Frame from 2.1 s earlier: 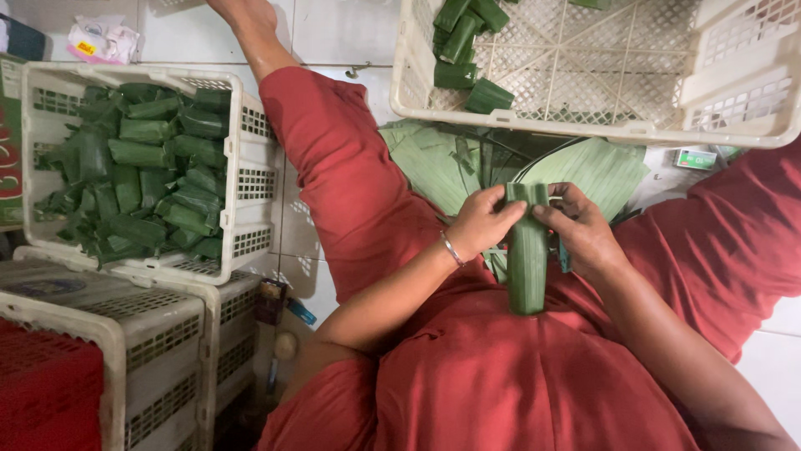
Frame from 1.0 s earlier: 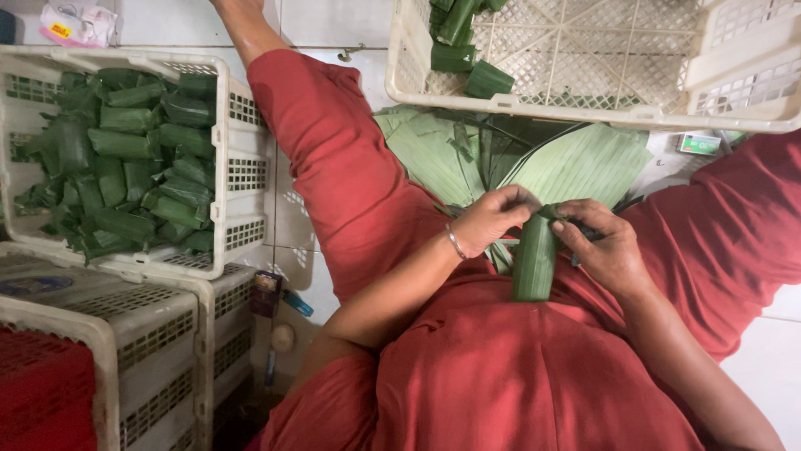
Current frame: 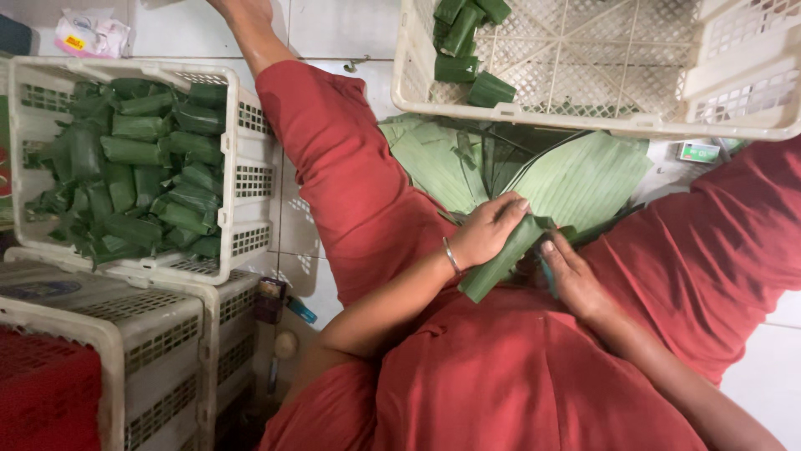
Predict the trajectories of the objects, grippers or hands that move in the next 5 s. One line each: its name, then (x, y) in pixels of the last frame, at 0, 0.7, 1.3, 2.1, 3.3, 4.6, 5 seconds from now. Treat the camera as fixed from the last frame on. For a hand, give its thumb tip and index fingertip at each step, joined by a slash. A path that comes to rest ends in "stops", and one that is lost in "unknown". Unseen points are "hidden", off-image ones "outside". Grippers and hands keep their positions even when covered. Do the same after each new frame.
long banana leaf parcel: (503, 259) (490, 276) (490, 276) (526, 243) (530, 283) (509, 264) (510, 268)
small teal stapler: (548, 269) (543, 259) (540, 258) (582, 267) (575, 267) (544, 263) (534, 263)
left hand: (527, 203)/(530, 214) (537, 236)/(525, 229) (528, 235)/(521, 234) (537, 249)/(524, 195) (533, 261)/(519, 235) (516, 237)/(516, 236) (521, 246)/(518, 243)
right hand: (539, 244)/(537, 223) (528, 274)/(541, 230) (522, 263)/(539, 242) (556, 258)/(560, 242) (546, 261)/(548, 249) (525, 278)/(537, 234) (522, 273)/(536, 247)

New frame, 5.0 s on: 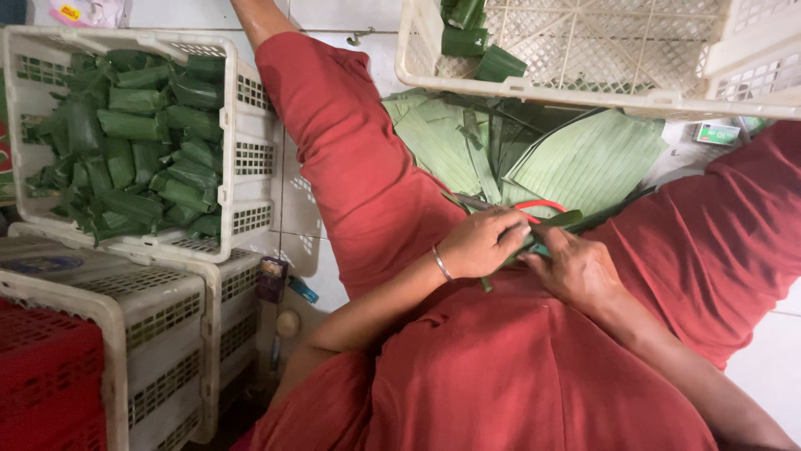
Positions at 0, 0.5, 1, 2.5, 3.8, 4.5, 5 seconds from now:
long banana leaf parcel: (513, 252) (505, 248) (507, 244) (145, 153) stops
small teal stapler: (538, 248) (539, 248) (555, 229) (538, 159) (560, 166) hidden hidden
pale green banana leaf sheet: hidden hidden hidden (483, 148) (534, 164) (525, 196) (529, 198)
left hand: (525, 230)/(523, 227) (515, 220)/(515, 221) (512, 213)/(513, 221) (468, 131)/(463, 122) (525, 172)/(526, 154) (533, 179)/(540, 176) (531, 178)/(535, 170)
right hand: (526, 258)/(541, 231) (521, 258)/(528, 216) (533, 233)/(546, 195) (504, 162)/(504, 146) (542, 167)/(553, 163) (528, 52)/(522, 48) (513, 95)/(517, 65)

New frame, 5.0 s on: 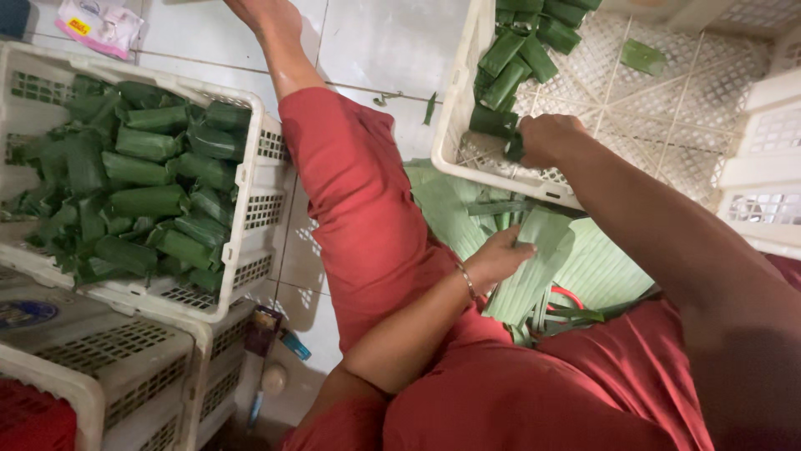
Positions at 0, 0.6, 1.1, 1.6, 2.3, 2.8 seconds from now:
small teal stapler: hidden hidden hidden (585, 268) (578, 275) (573, 280)
pale green banana leaf sheet: (531, 266) (533, 254) (535, 257) (550, 248) (535, 253) (535, 254)
short dark green leaf roll: (514, 147) (547, 233) (540, 251) (538, 262) hidden hidden
left hand: (535, 247)/(538, 238) (526, 219)/(529, 220) (531, 232)/(539, 224) (532, 235)/(550, 240) (524, 239)/(536, 237) (545, 272)/(541, 258)
right hand: (524, 162)/(529, 133) (558, 244)/(563, 218) (567, 263)/(579, 239) (563, 254)/(579, 251) (536, 282)/(541, 261) (548, 281)/(556, 256)

